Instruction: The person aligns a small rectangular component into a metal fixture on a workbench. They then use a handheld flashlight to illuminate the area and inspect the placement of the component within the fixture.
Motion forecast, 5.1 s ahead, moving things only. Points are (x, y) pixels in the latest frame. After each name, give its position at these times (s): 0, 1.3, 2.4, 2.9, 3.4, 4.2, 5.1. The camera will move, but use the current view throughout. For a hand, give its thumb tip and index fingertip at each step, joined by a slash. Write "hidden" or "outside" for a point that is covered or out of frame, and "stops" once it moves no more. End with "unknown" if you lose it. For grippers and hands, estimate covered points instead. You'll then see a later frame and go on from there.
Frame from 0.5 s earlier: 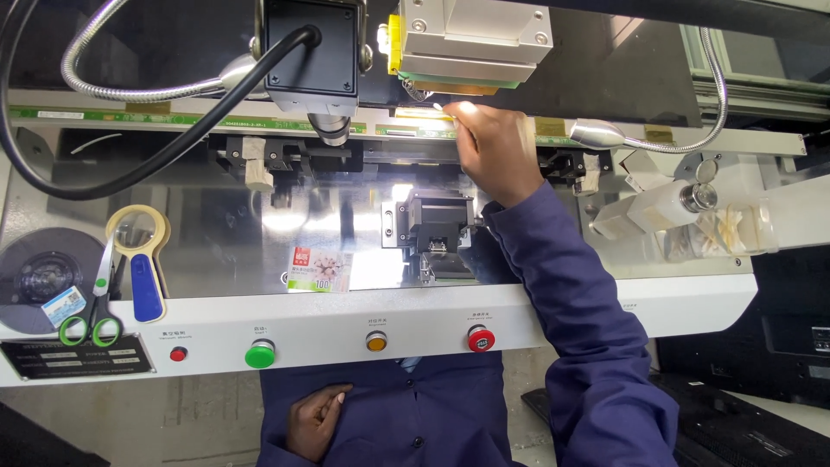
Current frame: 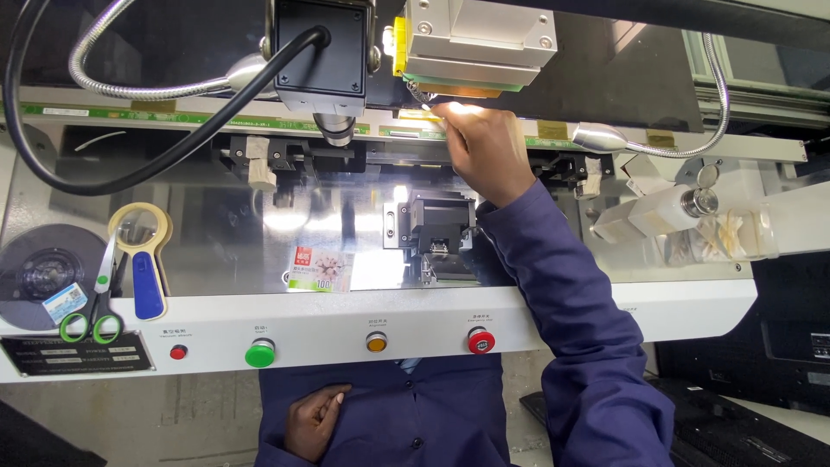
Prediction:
cotton swab: (431, 109) (537, 241) (549, 252) stops
rectangular metal holder plate with amber film: (442, 217) (442, 217) (458, 219) (460, 206) (461, 197) (455, 157) (449, 138)
left hand: (341, 396)/(349, 388) (350, 415)/(364, 407) (442, 233)/(437, 250) (445, 222)/(439, 243) (446, 212)/(439, 234) (441, 167)/(441, 198) (440, 150)/(444, 169)
right hand: (451, 122)/(435, 115) (558, 250)/(556, 231) (473, 230)/(495, 257) (470, 218)/(491, 246) (469, 208)/(490, 239) (466, 164)/(467, 197) (461, 138)/(455, 159)

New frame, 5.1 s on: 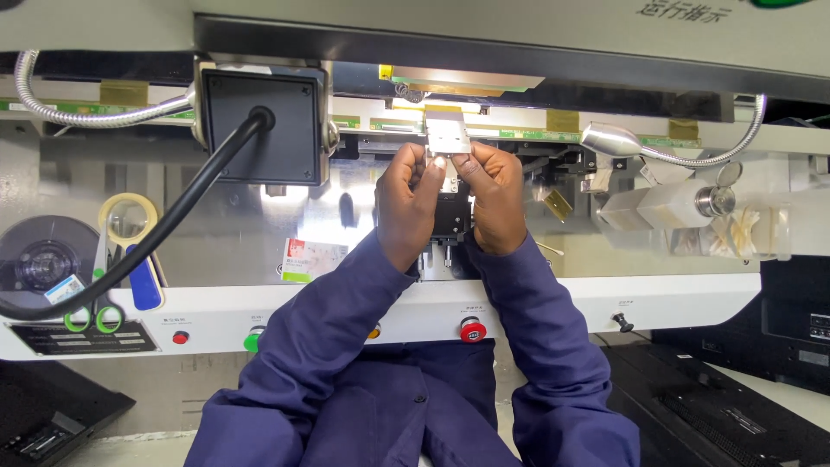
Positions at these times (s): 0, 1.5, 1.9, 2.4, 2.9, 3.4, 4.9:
right hand: (455, 144)/(448, 167) (466, 161)/(451, 180) (465, 160)/(449, 180) (462, 161)/(447, 177) (466, 155)/(451, 168) (471, 164)/(455, 163) (423, 278)/(411, 284)

